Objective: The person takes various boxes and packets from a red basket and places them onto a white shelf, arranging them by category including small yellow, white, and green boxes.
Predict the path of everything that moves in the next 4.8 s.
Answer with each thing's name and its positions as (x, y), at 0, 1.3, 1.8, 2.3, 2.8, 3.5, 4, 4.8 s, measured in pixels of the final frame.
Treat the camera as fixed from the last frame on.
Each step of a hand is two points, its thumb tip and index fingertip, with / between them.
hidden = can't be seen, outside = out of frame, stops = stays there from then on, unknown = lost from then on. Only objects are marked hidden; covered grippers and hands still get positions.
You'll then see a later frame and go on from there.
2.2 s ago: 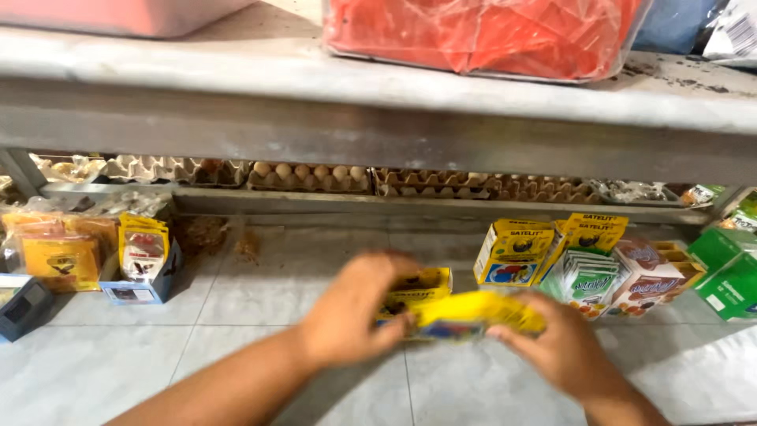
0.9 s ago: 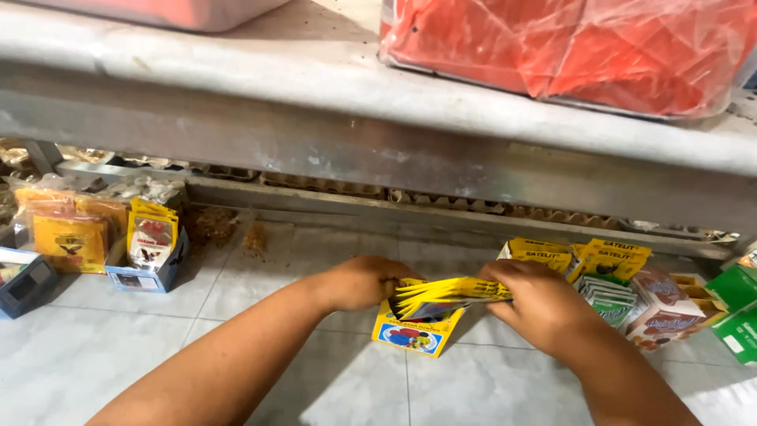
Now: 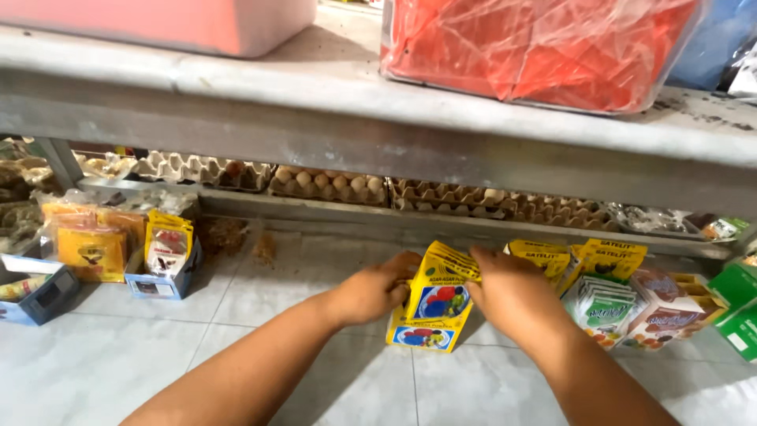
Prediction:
stack of yellow Satelit sachets: (442, 288) (454, 287) (455, 292) (449, 299) (454, 293) (491, 259) (520, 255) (520, 255)
yellow Satelit display box: (423, 329) (433, 326) (443, 326) (440, 327) (449, 317) (486, 277) (515, 272) (515, 272)
left hand: (405, 290)/(423, 277) (427, 302)/(413, 292) (419, 314)/(416, 294) (422, 312)/(411, 274) (423, 319)/(412, 282) (462, 284)/(454, 254) (473, 326)/(449, 272) outside
right hand: (470, 281)/(476, 251) (475, 294)/(483, 268) (477, 296)/(482, 272) (474, 315)/(473, 281) (469, 362)/(499, 303) (549, 398)/(571, 346) (536, 422)/(547, 367) outside

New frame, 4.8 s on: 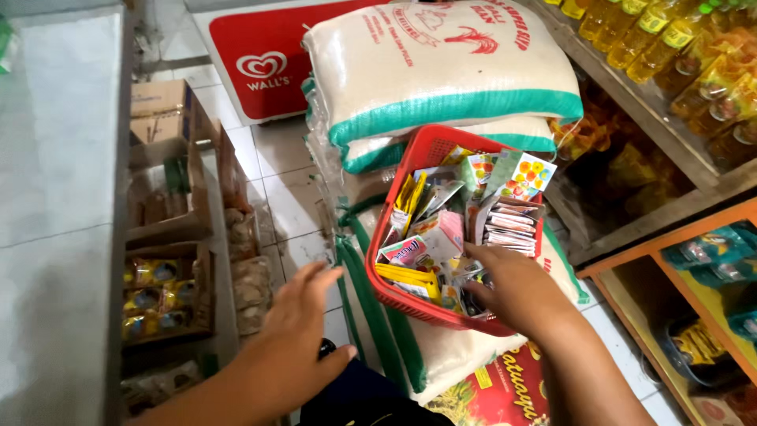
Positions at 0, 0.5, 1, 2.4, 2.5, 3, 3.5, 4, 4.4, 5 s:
yellow Satelit display box: (406, 204) (409, 198) (440, 178) outside outside outside outside stops
bunch of yellow baking soda packets: (408, 280) (408, 280) (408, 280) (408, 280) (408, 280) (408, 280) (408, 280) (408, 280) (408, 280) (428, 244)
left hand: (348, 353)/(337, 264) (359, 373)/(359, 291) (350, 354)/(334, 275) outside outside outside outside outside (317, 382)/(323, 295) (308, 380)/(301, 298)
right hand: (469, 286)/(463, 242) (405, 227)/(403, 215) (455, 183)/(467, 180) outside outside outside outside (343, 262)/(290, 214) (419, 279)/(418, 245) (451, 252)/(454, 245)

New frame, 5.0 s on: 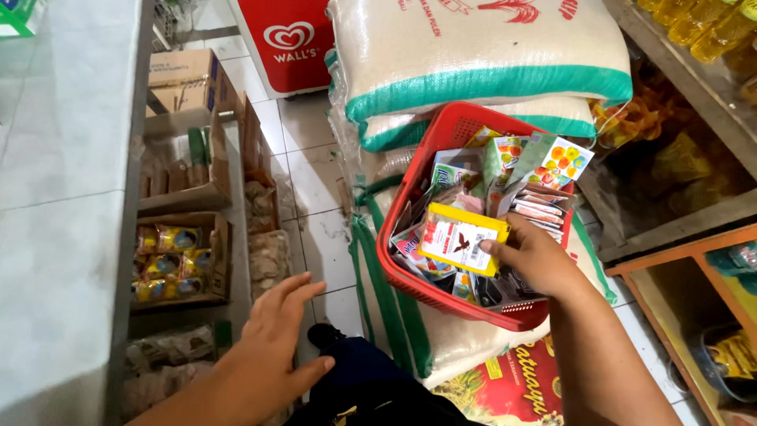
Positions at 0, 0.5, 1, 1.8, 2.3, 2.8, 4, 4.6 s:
bunch of yellow baking soda packets: (462, 239) (415, 260) (360, 268) (354, 278) (318, 280) outside outside outside
single yellow Satelit sachet: hidden hidden hidden (459, 244) (500, 200) (370, 224) outside outside
left hand: (329, 364)/(326, 282) (417, 277)/(418, 262) (354, 261)/(375, 264) (336, 260)/(367, 263) (296, 249)/(340, 251) (256, 338)/(288, 308) outside outside
right hand: (483, 246)/(486, 238) (432, 315)/(440, 291) (433, 285)/(433, 279) (490, 236)/(492, 219) (519, 208)/(529, 203) (390, 211)/(384, 190) outside outside

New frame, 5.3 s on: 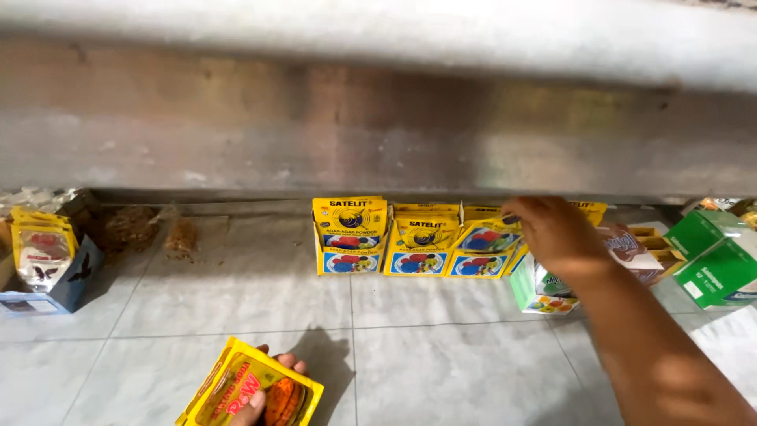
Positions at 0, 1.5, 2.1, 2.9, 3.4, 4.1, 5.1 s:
bunch of yellow baking soda packets: (252, 391) (491, 284) (490, 289) (425, 345) (422, 371) (133, 246) (21, 246)
single yellow Satelit sachet: (487, 234) (482, 234) (491, 248) (504, 231) hidden hidden hidden
left hand: (260, 388)/(262, 352) (481, 305)/(481, 272) (476, 308)/(477, 282) (429, 350)/(421, 323) (408, 400)/(394, 365) (48, 313)/(53, 280) (4, 307)/(13, 282)
right hand: (520, 215)/(506, 207) (505, 226)/(496, 222) (504, 210)/(491, 194) (452, 360)/(446, 318) (428, 392)/(418, 365) (143, 264)/(141, 240) (72, 277)/(82, 246)

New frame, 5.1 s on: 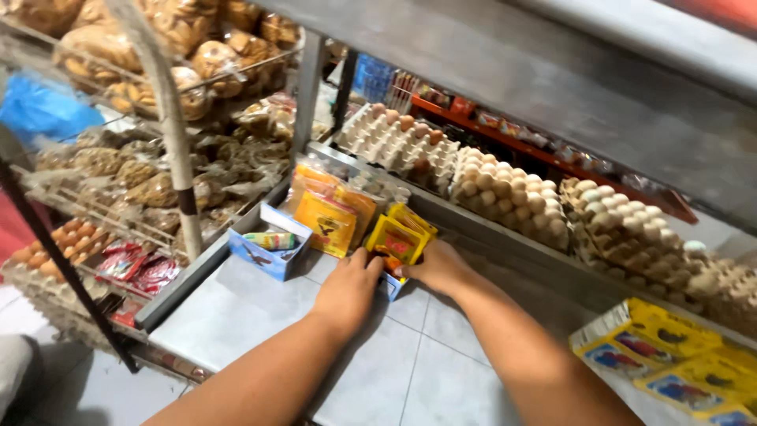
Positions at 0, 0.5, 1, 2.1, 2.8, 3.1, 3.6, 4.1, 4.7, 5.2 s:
left hand: (370, 283)/(377, 267) (367, 281)/(376, 265) (372, 287)/(385, 256) outside unknown
right hand: (398, 275)/(403, 251) (413, 254)/(436, 230) (410, 299)/(432, 263) unknown

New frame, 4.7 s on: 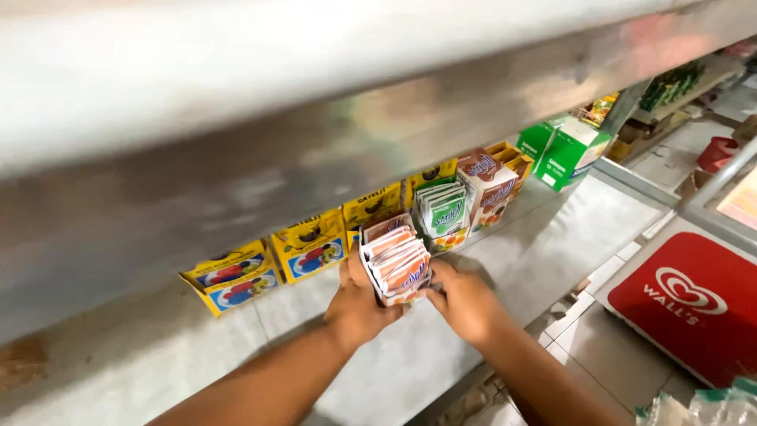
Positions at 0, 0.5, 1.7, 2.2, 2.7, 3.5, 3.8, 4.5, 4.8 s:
brown Nutrijell box of sachets: (396, 263) (406, 246) hidden hidden hidden hidden (417, 218) stops
pink Nutrijell box of sachets: outside outside outside outside outside outside outside (378, 319) (326, 353)
single pink Nutrijell sachet: hidden hidden hidden hidden hidden hidden outside (469, 303) (362, 285)
left hand: (412, 307)/(376, 241) (411, 293)/(361, 233) outside outside outside outside outside (360, 366)/(346, 295) (299, 387)/(285, 313)
right hand: (425, 292)/(425, 265) (439, 270)/(441, 254) outside outside outside outside outside (503, 311)/(516, 254) (385, 276)/(380, 225)

